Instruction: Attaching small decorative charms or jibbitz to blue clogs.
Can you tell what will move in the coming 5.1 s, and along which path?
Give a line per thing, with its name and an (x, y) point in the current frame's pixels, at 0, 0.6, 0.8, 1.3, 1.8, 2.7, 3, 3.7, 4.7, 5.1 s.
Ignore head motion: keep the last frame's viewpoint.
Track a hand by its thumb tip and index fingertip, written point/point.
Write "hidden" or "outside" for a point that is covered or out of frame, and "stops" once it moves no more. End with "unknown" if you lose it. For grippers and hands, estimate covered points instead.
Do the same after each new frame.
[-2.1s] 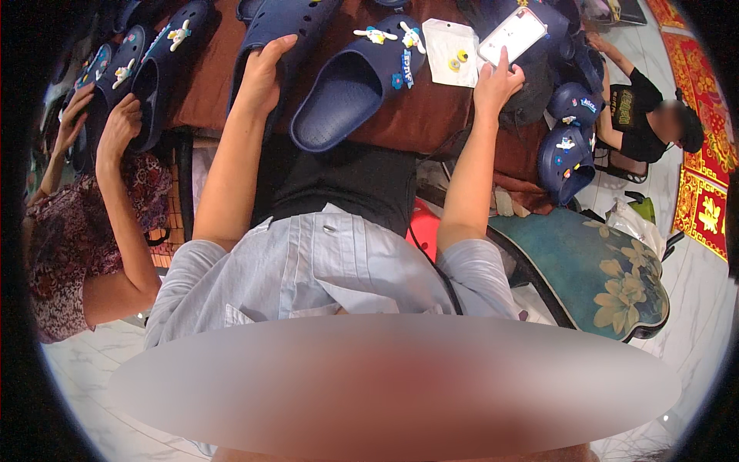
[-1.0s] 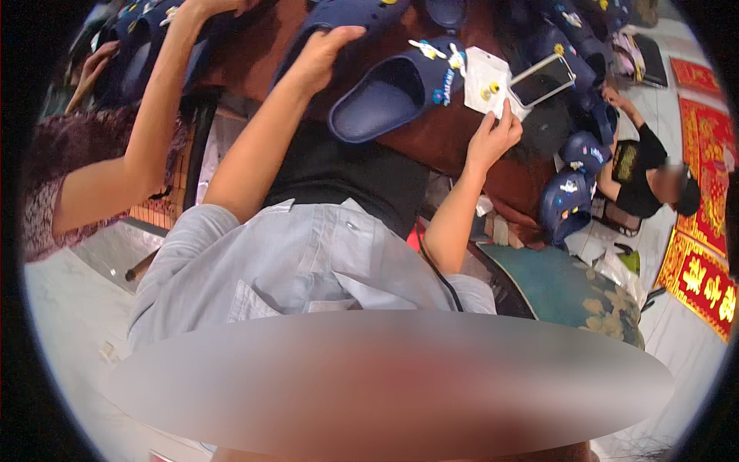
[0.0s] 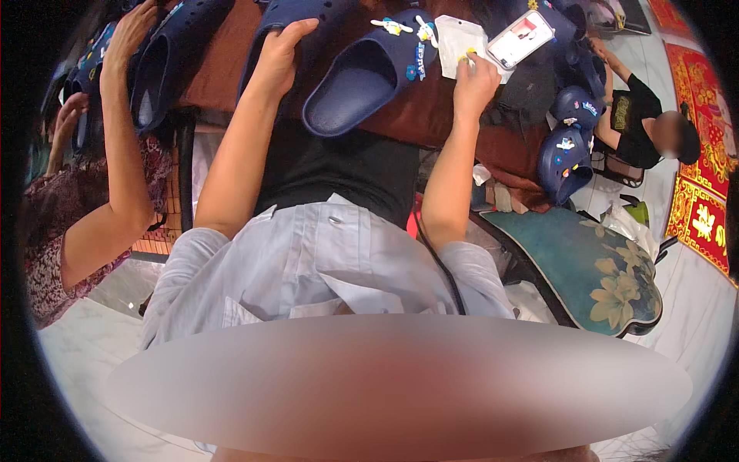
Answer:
navy clog with round yellow charms: (289, 23) (289, 24) (290, 30) (303, 37) (302, 41) (300, 35) (301, 34) (297, 33) (301, 24) (293, 30)
small round yellow charm: (464, 59) (467, 61) (466, 56) outside outside hidden hidden hidden hidden hidden
left hand: (310, 22)/(319, 21) (324, 28)/(328, 25) (341, 39)/(333, 36) (367, 46)/(348, 58) (375, 42)/(351, 60) (363, 42)/(346, 55) (363, 45)/(345, 54) (355, 40)/(340, 55) (342, 35)/(335, 41) (344, 42)/(334, 38)
right hand: (464, 64)/(471, 55) (464, 67)/(471, 57) (464, 63)/(471, 52) outside outside outside outside outside outside (478, 57)/(481, 51)

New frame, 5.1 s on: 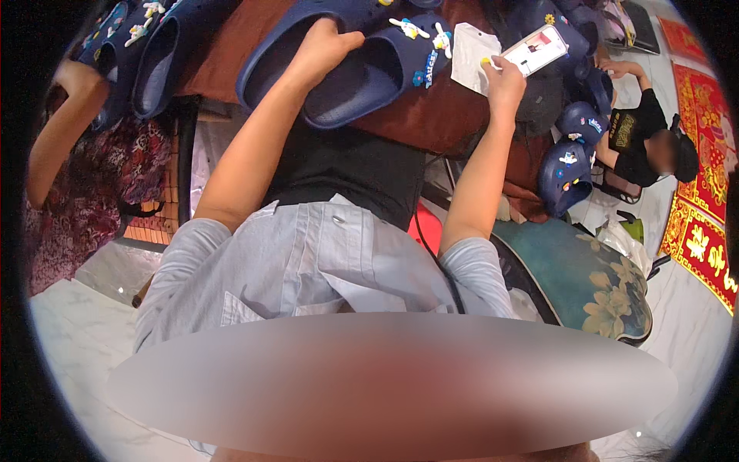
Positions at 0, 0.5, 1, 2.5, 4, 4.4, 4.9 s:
navy clog with round yellow charms: (309, 23) (324, 31) (321, 35) (325, 25) (323, 18) stops
small round yellow charm: (485, 61) (483, 48) (358, 1) outside outside stops
left hand: (362, 40)/(351, 35) (364, 28)/(372, 28) (374, 31)/(377, 32) (332, 8)/(342, 9) outside stops
right hand: (491, 67)/(494, 61) (478, 51)/(487, 46) (371, 4)/outside (427, 6)/outside (513, 91)/(542, 86) (512, 90)/(536, 82) (512, 91)/(533, 80)

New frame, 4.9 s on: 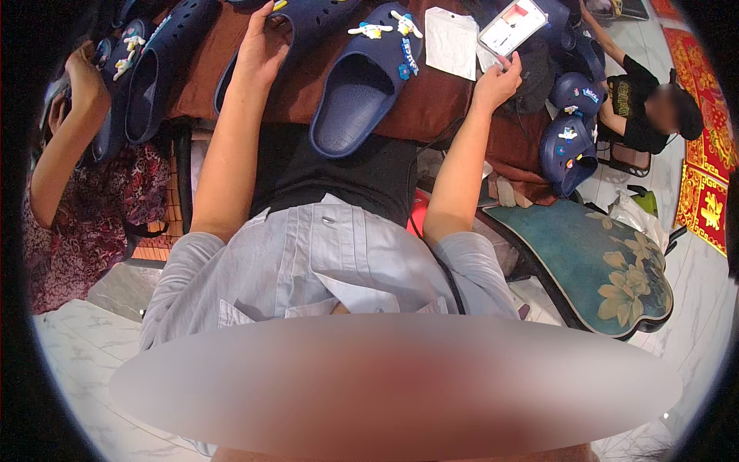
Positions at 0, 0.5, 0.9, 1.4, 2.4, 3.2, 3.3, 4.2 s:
right hand: (497, 69)/(516, 54) (496, 68)/(515, 53) (496, 69)/(514, 53) (494, 68)/(512, 54) (502, 59)/(533, 48) (496, 59)/(525, 41) (499, 57)/(532, 43) (495, 60)/(531, 45)

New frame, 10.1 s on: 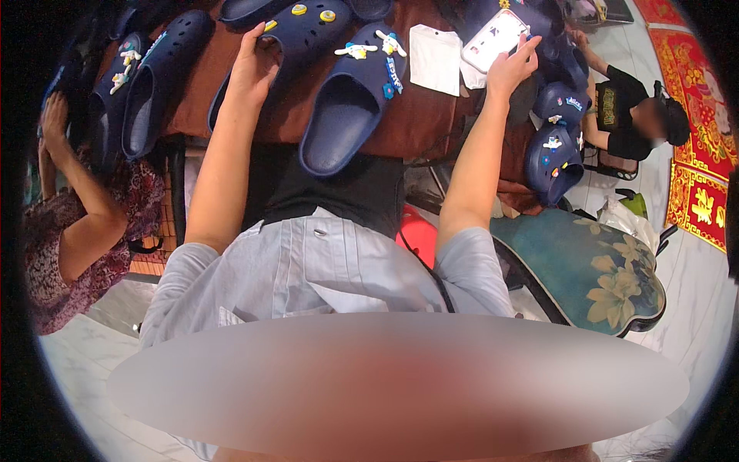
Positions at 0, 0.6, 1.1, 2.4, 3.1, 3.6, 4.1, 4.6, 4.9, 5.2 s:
navy clog with round yellow charms: (284, 46) (285, 46) (283, 54) (281, 46) (282, 55) (280, 59) (282, 60) (231, 34) (245, 32) (268, 13)
navy clog with white bunny charms: (352, 98) (352, 98) (352, 98) (352, 98) (352, 98) (339, 92) (334, 92) (289, 23) (304, 4) outside
small round yellow charm: (299, 9) (301, 10) (311, 14) hidden hidden hidden (298, 17) outside outside outside
small round yellow charm: (270, 25) (271, 25) (279, 29) (275, 29) (277, 32) (278, 33) (271, 37) (208, 20) outside outside
left hand: (263, 24)/(268, 33) (259, 24)/(275, 31) (285, 38)/(295, 37) (327, 71)/(322, 56) (331, 83)/(315, 67) (319, 81)/(302, 77) (308, 83)/(299, 71) (262, 48)/(254, 37) (272, 11)/(268, 6) (305, 1)/outside
right hand: (506, 54)/(540, 41) (495, 98)/(535, 87) (430, 121)/(448, 98) (408, 123)/(410, 106) (374, 107)/(383, 92) (407, 86)/(406, 85) (387, 96)/(390, 89) (310, 149)/(330, 109) (299, 119)/(324, 82) (333, 92)/(352, 60)

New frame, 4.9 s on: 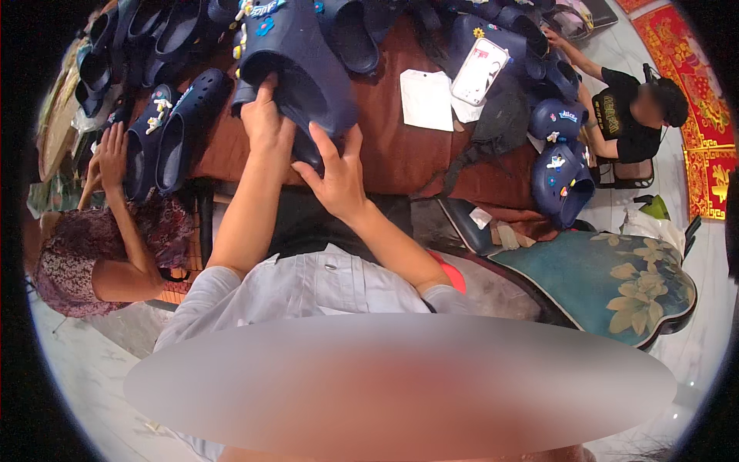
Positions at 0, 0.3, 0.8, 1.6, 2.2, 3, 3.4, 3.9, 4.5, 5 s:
navy clog with round yellow charms: (254, 90) (270, 73) (508, 35) (556, 68) (543, 76) (512, 71) stops
navy clog with white bunny charms: (294, 64) (324, 47) (577, 49) (593, 87) stops
small round yellow charm: (299, 21) outside outside (532, 27) (549, 45) hidden hidden hidden hidden hidden
small round yellow charm: (297, 44) (368, 24) (488, 17) (551, 48) (541, 54) hidden hidden hidden hidden hidden
pair of navy clogs with colorful charms: hidden hidden outside hidden hidden outside outside outside (249, 12) (297, 123)
left hand: (273, 71)/(271, 67) (297, 60)/(289, 53) (463, 175)/(497, 144) (327, 146)/(334, 128) (301, 140)/(309, 124) (293, 127)/(300, 113) (296, 137)/(301, 125) (300, 142)/(305, 130) (318, 101)/(277, 57) (291, 137)/(241, 100)
right hand: (303, 162)/(316, 127) (329, 137)/(338, 106) (542, 113)/(559, 123) (580, 102)/(595, 110) (563, 109)/(592, 119) (528, 7)/outside outside outside outside (326, 146)/(323, 124)

